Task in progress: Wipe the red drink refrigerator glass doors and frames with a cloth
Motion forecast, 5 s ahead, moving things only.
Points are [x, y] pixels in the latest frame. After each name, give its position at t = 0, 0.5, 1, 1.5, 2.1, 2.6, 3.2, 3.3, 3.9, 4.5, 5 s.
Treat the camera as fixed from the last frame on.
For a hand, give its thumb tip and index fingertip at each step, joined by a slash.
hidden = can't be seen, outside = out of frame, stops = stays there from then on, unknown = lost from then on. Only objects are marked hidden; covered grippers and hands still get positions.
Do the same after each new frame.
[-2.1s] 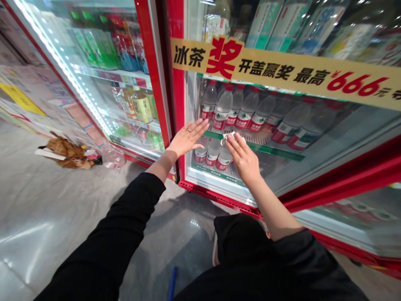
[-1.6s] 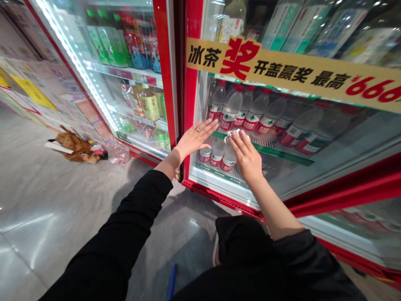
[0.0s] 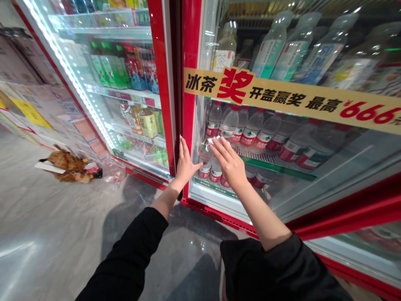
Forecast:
small white cloth: [210, 142] [185, 136] [179, 132] [190, 147] [182, 145] [186, 146] [191, 148] [197, 156] [214, 161] [227, 163] [241, 165]
left hand: [204, 161]/[182, 137] [196, 163]/[182, 140] [191, 169]/[186, 151] [189, 163]/[185, 146] [180, 151]/[180, 149] [187, 152]/[186, 148] [191, 153]/[190, 147] [195, 158]/[196, 154] [212, 165]/[214, 163] [223, 167]/[226, 164] [236, 169]/[241, 165]
right hand: [217, 156]/[206, 144] [196, 147]/[183, 140] [186, 145]/[176, 139] [198, 153]/[191, 147] [222, 174]/[213, 164] [240, 182]/[232, 165] [249, 187]/[245, 167] [249, 188]/[245, 168] [252, 189]/[246, 169] [258, 191]/[253, 171] [261, 190]/[257, 168]

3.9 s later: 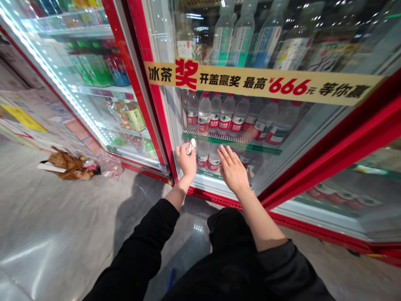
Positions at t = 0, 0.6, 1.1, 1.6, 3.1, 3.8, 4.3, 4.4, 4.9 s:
small white cloth: [191, 145] [202, 146] [213, 147] [207, 145] [240, 131] [254, 146] [266, 152] [265, 158] [287, 163]
left hand: [190, 150]/[190, 147] [199, 150]/[200, 147] [209, 150]/[212, 146] [205, 150]/[210, 145] [233, 140]/[243, 140] [248, 151]/[255, 151] [264, 158]/[269, 157] [264, 162]/[270, 162] [285, 166]/[288, 167]
right hand: [223, 166]/[216, 149] [228, 167]/[222, 150] [231, 166]/[226, 147] [247, 171]/[245, 154] [255, 171]/[259, 151] [258, 171]/[266, 152] [275, 174]/[295, 155] [279, 177]/[303, 158] [286, 186]/[305, 166]

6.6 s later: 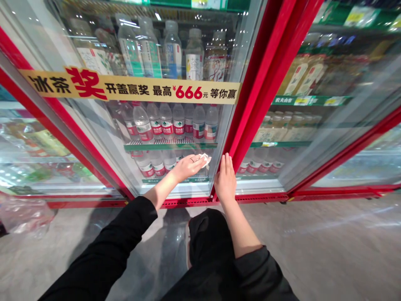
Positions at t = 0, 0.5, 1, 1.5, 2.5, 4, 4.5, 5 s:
small white cloth: [205, 159] [203, 160] [199, 157] [192, 155] [171, 153] [147, 162] [139, 162] [136, 160]
left hand: [202, 162]/[208, 161] [201, 163]/[208, 162] [196, 162]/[202, 161] [188, 161]/[194, 159] [166, 160]/[173, 156] [142, 167]/[150, 164] [136, 166]/[144, 163] [129, 166]/[137, 161]
right hand: [221, 173]/[223, 154] [217, 174]/[217, 157] [210, 175]/[208, 156] [201, 176]/[194, 158] [186, 174]/[177, 156] [166, 174]/[154, 157] [157, 173]/[144, 156] [152, 174]/[138, 158]

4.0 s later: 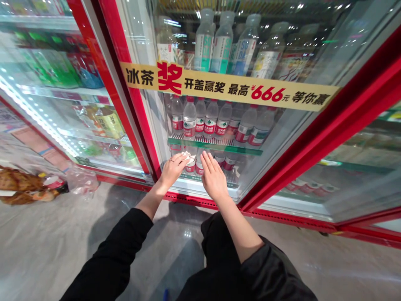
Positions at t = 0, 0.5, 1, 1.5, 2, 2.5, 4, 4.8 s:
small white cloth: [189, 157] [183, 156] [179, 153] [172, 154] [159, 149] [157, 152] [180, 162] [181, 154]
left hand: [185, 161]/[191, 160] [180, 159]/[187, 158] [173, 157]/[181, 155] [166, 159]/[172, 156] [156, 155]/[159, 151] [158, 155]/[158, 153] [178, 164]/[180, 162] [178, 161]/[183, 156]
right hand: [207, 173]/[200, 154] [198, 170]/[191, 151] [193, 170]/[185, 152] [190, 172]/[180, 155] [191, 173]/[181, 156] [195, 177]/[185, 160] [202, 175]/[194, 158] [209, 175]/[202, 158]

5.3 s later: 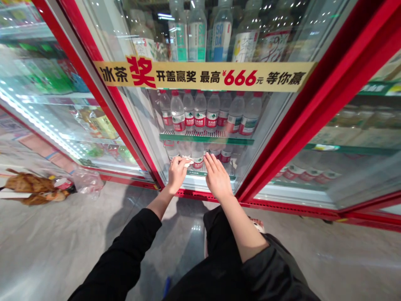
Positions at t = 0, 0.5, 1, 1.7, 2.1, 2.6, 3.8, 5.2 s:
small white cloth: [187, 161] [205, 161] [216, 152] [229, 157] [230, 159] [238, 168] [221, 168] [237, 175]
left hand: [184, 165]/[191, 161] [199, 165]/[208, 164] [209, 157]/[216, 154] [225, 160]/[231, 160] [226, 161]/[233, 161] [238, 171]/[240, 173] [215, 171]/[221, 168] [229, 174]/[233, 172]
right hand: [211, 173]/[202, 157] [221, 176]/[214, 159] [230, 173]/[223, 153] [245, 170]/[246, 149] [258, 173]/[261, 152] [266, 177]/[272, 154] [233, 174]/[231, 170] [245, 168]/[245, 170]

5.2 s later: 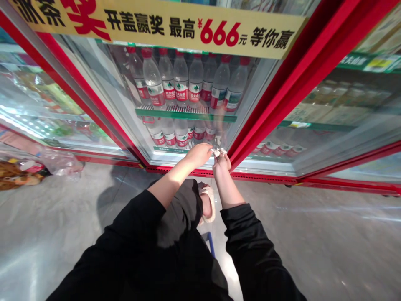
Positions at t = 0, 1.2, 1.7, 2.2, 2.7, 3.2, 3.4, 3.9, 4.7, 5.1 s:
small white cloth: [219, 152] hidden [223, 152] [222, 154] [221, 151] [213, 153] [206, 146] [200, 143] [185, 148] [176, 141]
left hand: [210, 152]/[214, 150] [198, 151]/[204, 148] [201, 153]/[205, 150] [201, 154]/[203, 150] [203, 157]/[205, 153] [195, 156]/[193, 160] [192, 153]/[192, 156] [181, 150]/[185, 155] [167, 148]/[172, 142] [159, 147]/[164, 142]

